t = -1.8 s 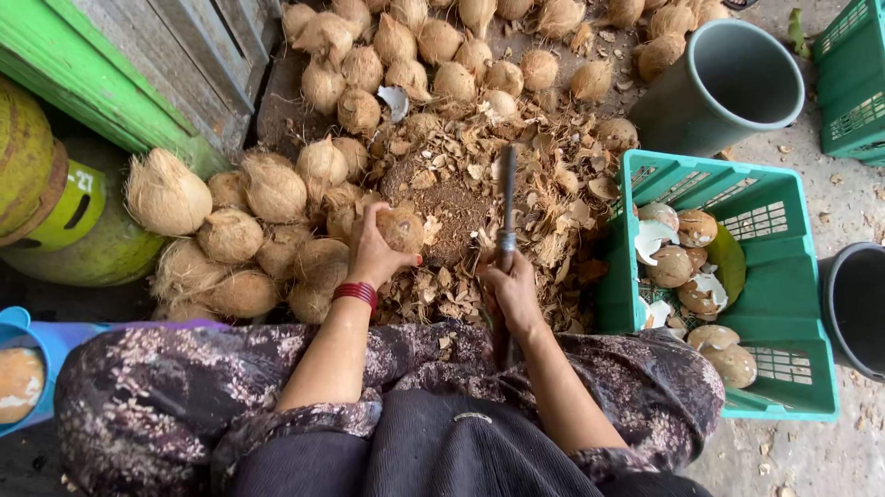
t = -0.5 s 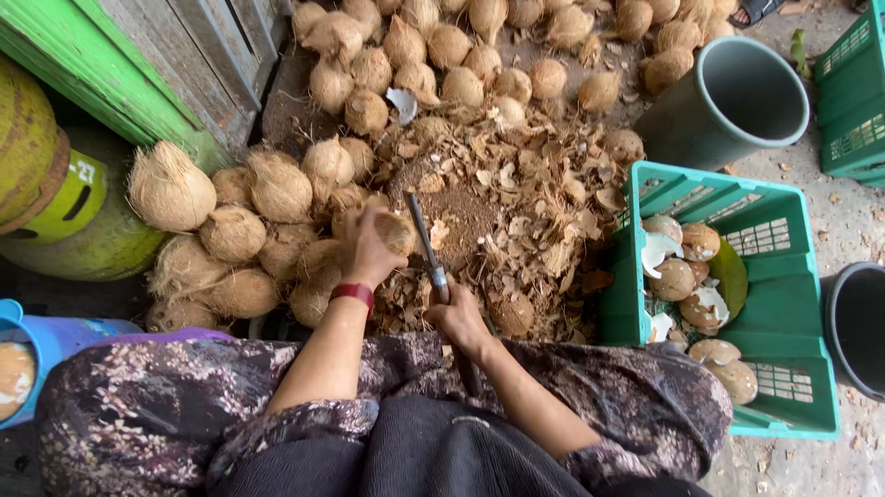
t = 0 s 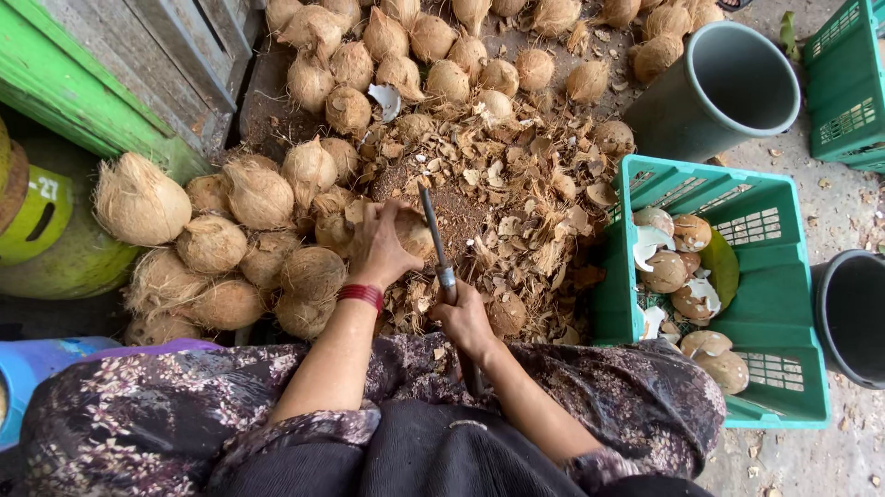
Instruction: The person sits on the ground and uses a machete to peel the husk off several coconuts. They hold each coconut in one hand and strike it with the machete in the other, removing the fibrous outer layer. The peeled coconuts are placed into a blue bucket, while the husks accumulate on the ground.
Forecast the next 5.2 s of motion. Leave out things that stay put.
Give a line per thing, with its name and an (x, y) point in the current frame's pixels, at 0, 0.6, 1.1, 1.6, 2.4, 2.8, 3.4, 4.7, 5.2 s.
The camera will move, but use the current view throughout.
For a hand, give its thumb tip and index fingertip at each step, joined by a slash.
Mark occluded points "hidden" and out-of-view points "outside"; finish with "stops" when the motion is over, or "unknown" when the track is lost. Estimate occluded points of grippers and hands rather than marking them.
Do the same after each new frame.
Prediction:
brown fibrous coconut: (407, 232) (410, 235) (410, 239) (406, 236) (414, 234) (417, 232) (414, 237) (388, 230) (411, 231)
broad-bladed machete: (445, 273) (481, 266) (460, 281) (454, 286) (451, 279) (460, 277) (465, 282) (448, 270) (462, 282)
left hand: (420, 265)/(401, 207) (412, 268)/(399, 212) (411, 270)/(393, 213) (421, 271)/(403, 213) (426, 261)/(412, 206) (427, 262)/(411, 205) (424, 263)/(407, 206) (419, 256)/(374, 212) (431, 259)/(397, 204)
right hand: (435, 311)/(443, 305) (451, 301)/(463, 308) (442, 308)/(447, 307) (442, 325)/(452, 318) (439, 313)/(443, 304) (448, 309)/(452, 305) (450, 310)/(454, 305) (441, 313)/(446, 308) (447, 320)/(457, 314)

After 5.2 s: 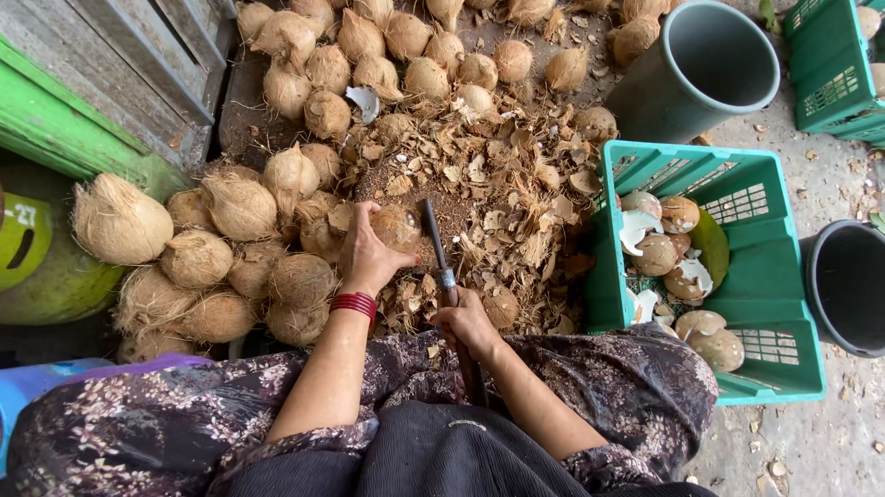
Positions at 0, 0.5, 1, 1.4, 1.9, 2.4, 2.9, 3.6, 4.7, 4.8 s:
broad-bladed machete: (447, 279) (449, 267) (463, 268) (454, 269) (437, 289) (435, 277) (444, 267) (458, 265) (456, 275) (466, 273)
left hand: (415, 257)/(376, 205) (422, 263)/(398, 207) (419, 265)/(402, 205) (416, 268)/(402, 207) (400, 268)/(368, 214) (416, 268)/(386, 204) (412, 262)/(390, 205) (412, 262)/(386, 204) (423, 258)/(397, 208) (424, 260)/(398, 211)
right hand: (435, 317)/(444, 311) (441, 302)/(447, 296) (452, 305)/(457, 297) (443, 306)/(449, 299) (433, 328)/(442, 317) (430, 309)/(434, 302) (429, 307)/(439, 298) (431, 304)/(449, 310) (441, 307)/(447, 306) (444, 300)/(450, 307)

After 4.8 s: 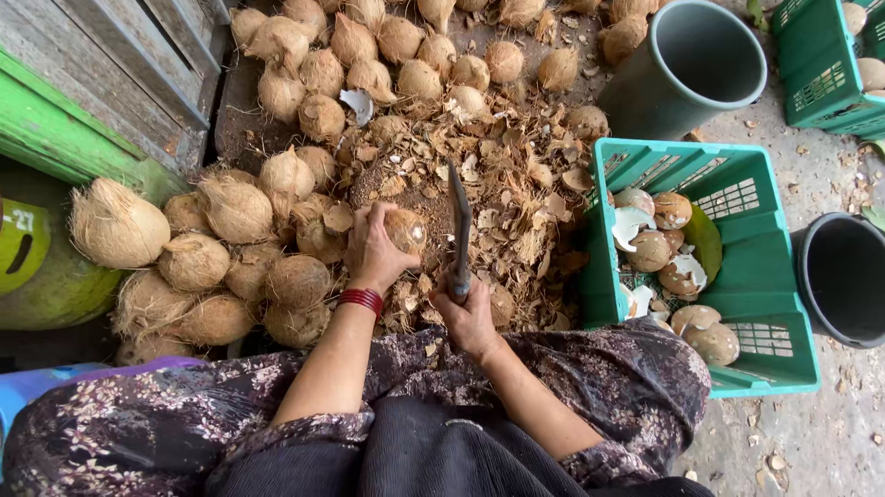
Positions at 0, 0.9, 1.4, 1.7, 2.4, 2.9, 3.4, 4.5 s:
brown fibrous coconut: (402, 232) (386, 228) (341, 219) (360, 219) (347, 205) (357, 205) (364, 207) (365, 203)
broad-bladed machete: (459, 269) (438, 268) (459, 313) (479, 297) (447, 269) (471, 279) (445, 274) (441, 289)
left hand: (418, 258)/(391, 210) (408, 254)/(373, 204) (291, 229)/(325, 185) (325, 218)/(338, 184) (287, 223)/(344, 185) (285, 212)/(354, 169) (309, 214)/(353, 183) (321, 194)/(375, 186)
right hand: (438, 296)/(444, 304) (431, 295)/(436, 295) (438, 343)/(437, 339) (436, 322)/(445, 317) (422, 315)/(433, 313) (453, 327)/(459, 325) (422, 319)/(435, 314) (423, 329)/(430, 324)

